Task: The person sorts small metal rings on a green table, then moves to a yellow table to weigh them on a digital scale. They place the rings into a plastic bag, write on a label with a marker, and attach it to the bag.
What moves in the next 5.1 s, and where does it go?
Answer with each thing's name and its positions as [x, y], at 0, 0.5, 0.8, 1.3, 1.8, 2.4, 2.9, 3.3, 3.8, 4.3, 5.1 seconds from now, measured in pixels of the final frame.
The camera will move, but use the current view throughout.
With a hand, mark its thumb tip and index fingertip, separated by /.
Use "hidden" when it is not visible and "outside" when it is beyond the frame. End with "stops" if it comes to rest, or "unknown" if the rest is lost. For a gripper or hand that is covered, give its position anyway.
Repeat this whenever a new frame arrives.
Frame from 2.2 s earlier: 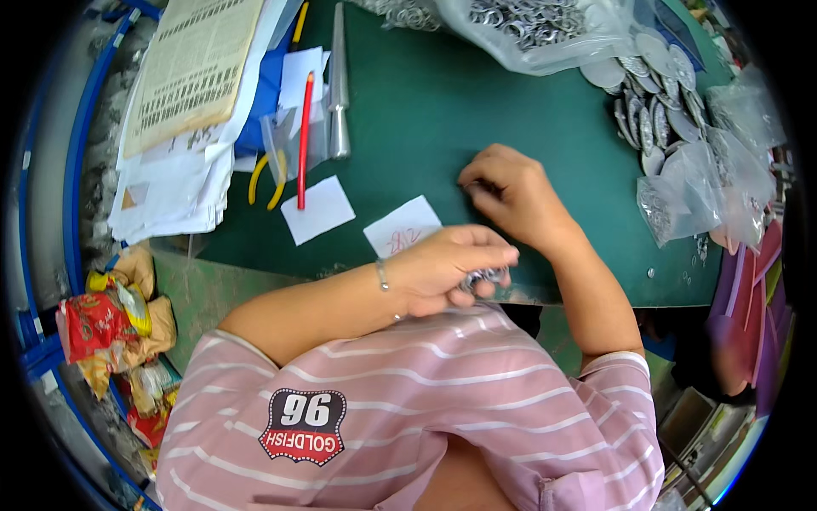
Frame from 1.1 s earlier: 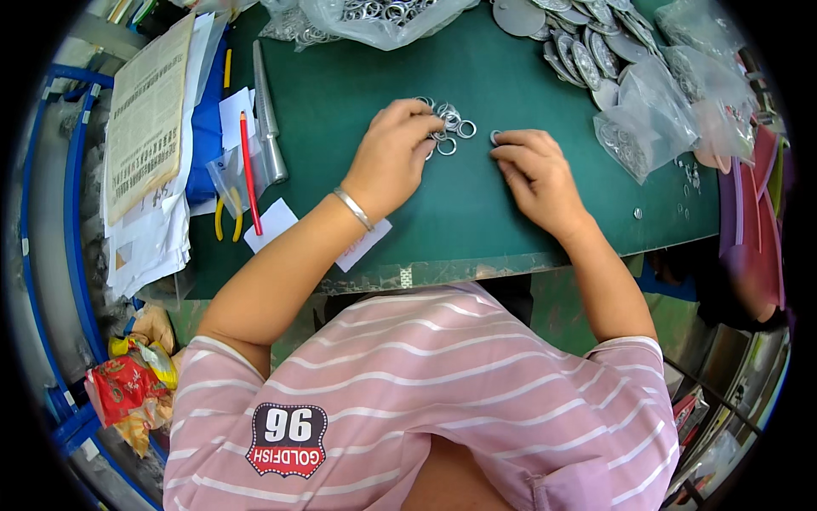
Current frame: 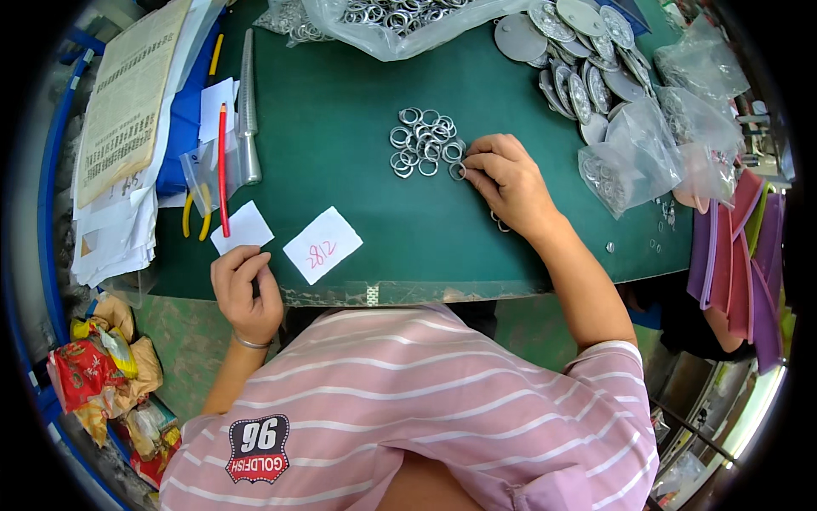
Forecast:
right hand: [470, 175]/[469, 164] [524, 152]/[522, 140] [503, 201]/[499, 189] [465, 164]/[457, 143] [455, 187]/[460, 168] [489, 193]/[484, 185] [471, 135]/[471, 127] [493, 147]/[483, 137] [467, 143]/[457, 121] [446, 148]/[449, 135] [453, 153]/[445, 139]

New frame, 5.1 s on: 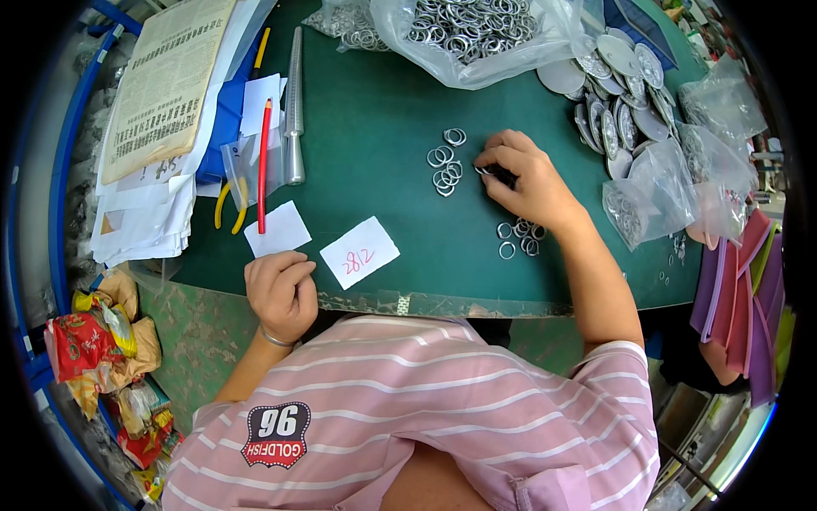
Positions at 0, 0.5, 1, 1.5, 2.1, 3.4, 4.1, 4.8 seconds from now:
handful of metal rings: [466, 176] [461, 172] [475, 184] [486, 192] [505, 202] [488, 177] [535, 36] hidden
white paper label marked 2812: [360, 252] [360, 252] [360, 252] [360, 252] [360, 252] [366, 248] [395, 219] [404, 142]
left hand: [300, 271]/[307, 266] [300, 271]/[307, 266] [300, 270]/[307, 265] [302, 272]/[309, 265] [306, 266]/[302, 252] [356, 259]/[349, 234] [377, 147]/[361, 106] [403, 168]/[396, 157]
right hand: [490, 177]/[484, 163] [470, 170]/[467, 160] [480, 186]/[470, 171] [465, 197]/[457, 184] [521, 209]/[521, 151] [470, 175]/[474, 154] [480, 5]/[517, 34] [515, 183]/[512, 172]

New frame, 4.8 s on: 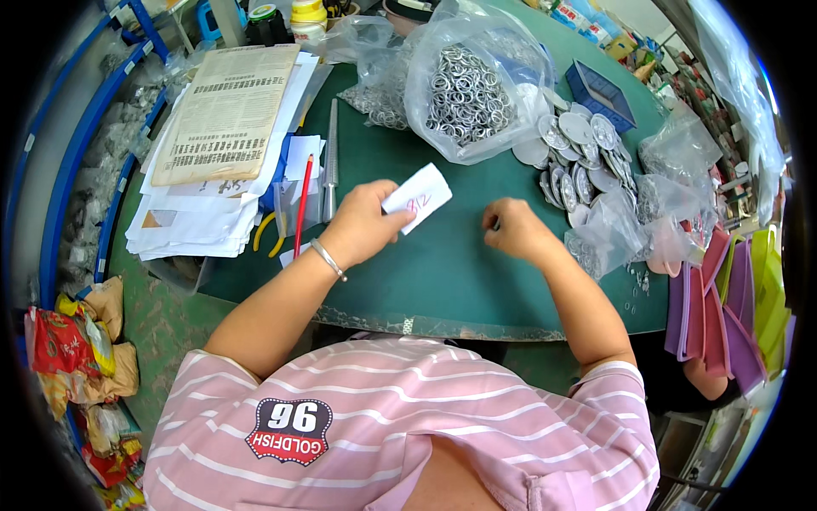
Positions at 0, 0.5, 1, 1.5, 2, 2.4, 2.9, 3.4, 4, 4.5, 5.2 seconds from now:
white paper label marked 2812: [417, 198] [468, 140] [544, 87] [481, 107] outside [665, 47] [610, 151] [536, 248] [515, 260] [510, 262] [490, 263]
large clear bag of metal rings: [471, 92] [471, 92] [468, 91] [459, 101] [450, 43] [533, 105] [514, 218] [511, 228] [513, 214] [488, 221] [496, 236]
small clear bag of metal parts: [377, 100] [377, 100] [377, 100] [377, 100] [377, 100] [377, 100] [377, 100] [381, 93] [386, 86] [423, 72] hidden
left hand: [412, 218]/[407, 210] [420, 160]/[409, 145] [427, 99]/[405, 89] [430, 99]/[421, 115] outside outside [531, 83]/[526, 102] [420, 11]/[425, 46] [379, 106]/[353, 81] [386, 30]/[385, 39] [504, 197]/[498, 165]
right hand: [492, 234]/[490, 226] [465, 150]/[470, 138] [543, 96]/[540, 91] [491, 97]/[492, 109] outside [685, 41]/[656, 43] [594, 155]/[601, 152] [554, 242]/[550, 220] [581, 345]/[598, 233] [533, 238]/[532, 220] [580, 243]/[597, 210]

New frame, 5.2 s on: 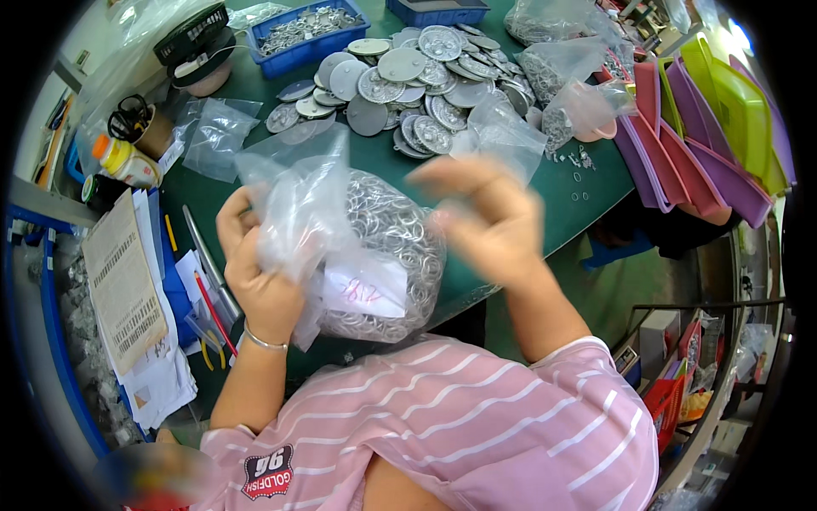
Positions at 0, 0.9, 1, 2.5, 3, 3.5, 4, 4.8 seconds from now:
white paper label marked 2812: [365, 285] [371, 309] [369, 314] hidden hidden hidden hidden hidden
large clear bag of metal rings: [357, 253] [360, 255] [356, 257] outside outside [116, 458] [59, 352] [38, 237]
small nearly empty clear bag: [217, 137] [217, 137] [217, 137] [237, 437] [151, 389] [109, 339] [70, 248] [86, 129]
left hand: [317, 237]/[291, 212] [332, 264]/[315, 257] [336, 270]/[318, 264] outside outside [119, 474]/[120, 473] [52, 360]/[54, 359] [30, 230]/[31, 232]
right hand: [433, 222]/[433, 171] [363, 298]/[352, 248] [362, 297]/[352, 255] [167, 488]/[177, 486] [104, 418]/[110, 412] [74, 339]/[79, 343] [46, 239]/[59, 239] [75, 132]/[81, 123]

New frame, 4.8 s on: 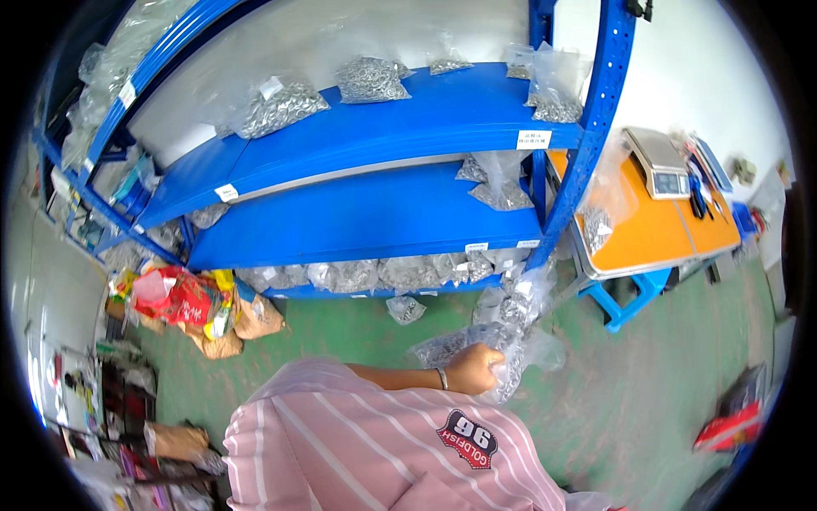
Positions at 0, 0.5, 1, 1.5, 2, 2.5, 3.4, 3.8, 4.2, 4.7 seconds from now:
white paper label marked 2812: hidden hidden [709, 248] [656, 194] [629, 182] stops
large clear bag of metal rings: [483, 360] [608, 352] [690, 240] [638, 201] [617, 198] stops
small nearly empty clear bag: [585, 502] [657, 450] [709, 391] [729, 325] [681, 213] [650, 200] [653, 218] [670, 232] stops
left hand: [490, 376]/[488, 371] [632, 329]/[635, 321] [698, 194]/[696, 182] [634, 175]/[630, 171] [593, 161]/[589, 162] [600, 134]/[609, 153] [640, 222]/[641, 222] [644, 242]/[645, 236] [646, 283]/[646, 279] [636, 301]/[635, 301]
right hand: outside [699, 426]/[695, 429] [726, 392]/[721, 403] [739, 332]/[738, 340] [690, 211]/[692, 216] [671, 222]/[670, 222] [664, 234]/[660, 231] [637, 185]/[631, 183] [631, 182]/[625, 180] [628, 186]/[622, 182]

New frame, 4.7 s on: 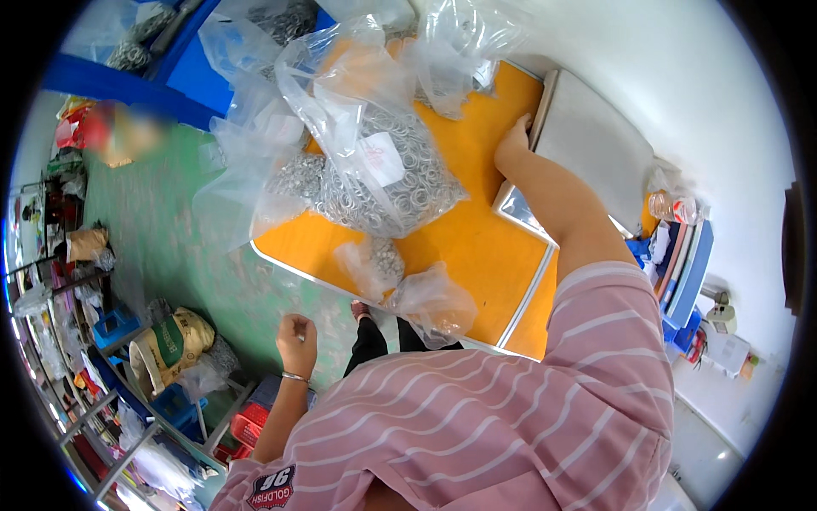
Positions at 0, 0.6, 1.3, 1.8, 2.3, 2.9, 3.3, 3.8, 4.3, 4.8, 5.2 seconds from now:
white paper label marked 2812: [379, 158] [379, 158] [379, 158] [379, 158] [379, 158] [379, 158] [379, 158] [379, 158] [379, 158] [391, 184] hidden
large clear bag of metal rings: [380, 160] [380, 160] [380, 160] [380, 160] [380, 160] [380, 160] [380, 160] [380, 160] [380, 157] [382, 179] [368, 233]
small clear bag of metal parts: [373, 266] [373, 266] [373, 266] [373, 266] [373, 266] [386, 261] [378, 263] [345, 257] [345, 256] [345, 256] hidden
small nearly empty clear bag: [434, 304] [434, 304] [434, 304] [434, 304] [434, 304] [433, 278] [448, 280] [441, 280] [446, 293] stops
left hand: [309, 322]/[305, 321] [308, 316]/[304, 314] [339, 267]/[328, 261] [347, 266]/[339, 261] [346, 274]/[345, 284] [370, 259]/[368, 256] [348, 267]/[348, 262] [302, 247]/[303, 240] [314, 83]/[308, 89] [324, 187]/[315, 133] [332, 270]/[315, 188]
right hand: [514, 158]/[515, 146] [502, 194]/[507, 176] [508, 202]/[516, 187] [532, 171]/[534, 168] [475, 257]/[481, 247] [461, 290]/[454, 292] [472, 289]/[482, 276] [474, 275]/[488, 255] [438, 157]/[428, 107] [417, 197]/[392, 185] [429, 280]/[426, 280]

